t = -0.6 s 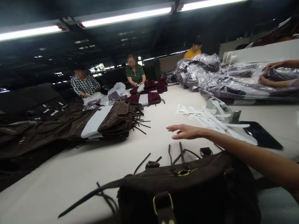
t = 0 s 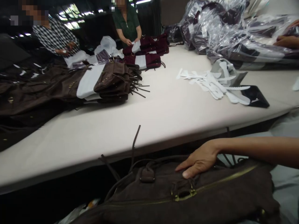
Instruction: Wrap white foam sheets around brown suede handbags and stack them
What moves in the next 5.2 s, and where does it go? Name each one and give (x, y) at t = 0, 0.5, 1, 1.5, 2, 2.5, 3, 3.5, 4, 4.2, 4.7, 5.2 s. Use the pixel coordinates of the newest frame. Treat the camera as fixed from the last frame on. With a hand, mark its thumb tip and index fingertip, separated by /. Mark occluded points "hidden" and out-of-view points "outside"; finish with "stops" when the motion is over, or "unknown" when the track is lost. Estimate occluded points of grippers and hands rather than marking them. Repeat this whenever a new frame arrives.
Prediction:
brown suede handbag with brass buckles: (182, 196) (212, 190) (286, 176) (190, 113) (176, 103) (189, 108) (178, 115) (181, 109) (180, 111) stops
white foam tie strip: (185, 75) (185, 75) (184, 74) (183, 73) (183, 73) (174, 64) (165, 84) (163, 91) (165, 78) (164, 79) (167, 72) (168, 65)
right hand: (188, 179)/(176, 171) (182, 172)/(184, 168) (222, 53)/(216, 64) (178, 60)/(179, 62) (175, 73)/(177, 72) (168, 64)/(167, 68) (159, 76)/(158, 79) (158, 89)/(158, 89) (161, 76)/(161, 79) (160, 75)/(160, 78) (163, 73)/(165, 73) (167, 67)/(164, 70)

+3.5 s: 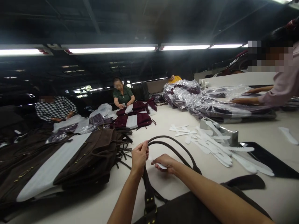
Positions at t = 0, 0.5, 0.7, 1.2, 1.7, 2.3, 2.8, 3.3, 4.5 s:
brown suede handbag with brass buckles: (196, 208) (195, 213) (194, 214) (193, 216) (192, 217) (191, 220) (191, 221) (192, 218) (184, 221)
white foam tie strip: (160, 165) (160, 152) (159, 156) (161, 151) (160, 141) (159, 141) (161, 143) stops
left hand: (148, 141)/(148, 145) (152, 141)/(153, 146) (152, 142)/(155, 143) (149, 138)/(154, 141) (155, 142)/(156, 138) (158, 144)/(160, 141) (159, 146)/(161, 140) (160, 149)/(165, 144) (158, 149)/(158, 151)
right hand: (153, 160)/(153, 161) (154, 148)/(156, 151) (153, 148)/(154, 151) (158, 150)/(159, 147) (161, 145)/(158, 145) (163, 142)/(161, 147) (163, 142)/(160, 146) (163, 142)/(161, 140) (164, 147)/(158, 140)

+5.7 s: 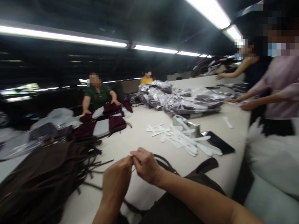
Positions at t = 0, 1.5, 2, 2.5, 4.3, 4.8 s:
brown suede handbag with brass buckles: (182, 202) (189, 190) (189, 195) outside (189, 195) outside
right hand: (134, 157)/(129, 154) (133, 153)/(133, 152) (137, 156)/(137, 153) (139, 157)/(139, 157) (134, 157)/(130, 157) (140, 144)/(142, 145)

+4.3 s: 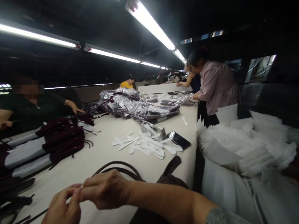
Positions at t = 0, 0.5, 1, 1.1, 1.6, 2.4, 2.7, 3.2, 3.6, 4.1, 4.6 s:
brown suede handbag with brass buckles: (159, 207) outside outside outside outside outside outside outside outside (146, 220) outside
white foam tie strip: hidden (80, 186) (93, 180) (99, 171) (99, 182) (95, 186) (87, 182) (104, 185) (104, 172) (96, 168) (94, 188)
left hand: (78, 186)/(79, 189) (80, 187)/(83, 178) (97, 189)/(104, 184) (99, 189)/(106, 180) (102, 187)/(109, 181) (90, 221)/(76, 175) (82, 213)/(66, 174) (88, 221)/(80, 178) (63, 208)/(70, 183) (94, 186)/(93, 171) (85, 198)/(93, 190)
right hand: (85, 192)/(79, 195) (90, 173)/(95, 172) (98, 168)/(101, 170) (106, 157)/(110, 158) (95, 174)/(101, 174) (78, 218)/(84, 207) (91, 186)/(91, 185) (95, 202)/(91, 201) (92, 180)/(87, 179) (82, 182)/(78, 187) (70, 213)/(61, 223)

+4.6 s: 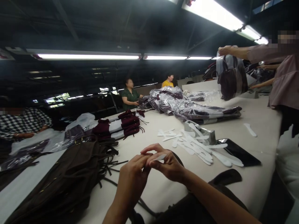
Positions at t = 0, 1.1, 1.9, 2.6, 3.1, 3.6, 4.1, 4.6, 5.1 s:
brown suede handbag with brass buckles: (192, 208) outside outside outside outside outside outside outside outside
white foam tie strip: (158, 158) (153, 154) (145, 125) (131, 161) (136, 160) (140, 160) (151, 158) (142, 149) (144, 150)
left hand: (152, 162)/(155, 159) (150, 159)/(149, 159) (141, 130)/(138, 131) (123, 183)/(115, 172) outside outside outside outside outside
right hand: (151, 165)/(145, 168) (153, 146)/(154, 153) (192, 182)/(187, 160) (167, 176)/(165, 165) (168, 167)/(167, 159) (226, 202)/(219, 186) (201, 165)/(203, 167) (192, 160)/(189, 153) outside/(226, 195)

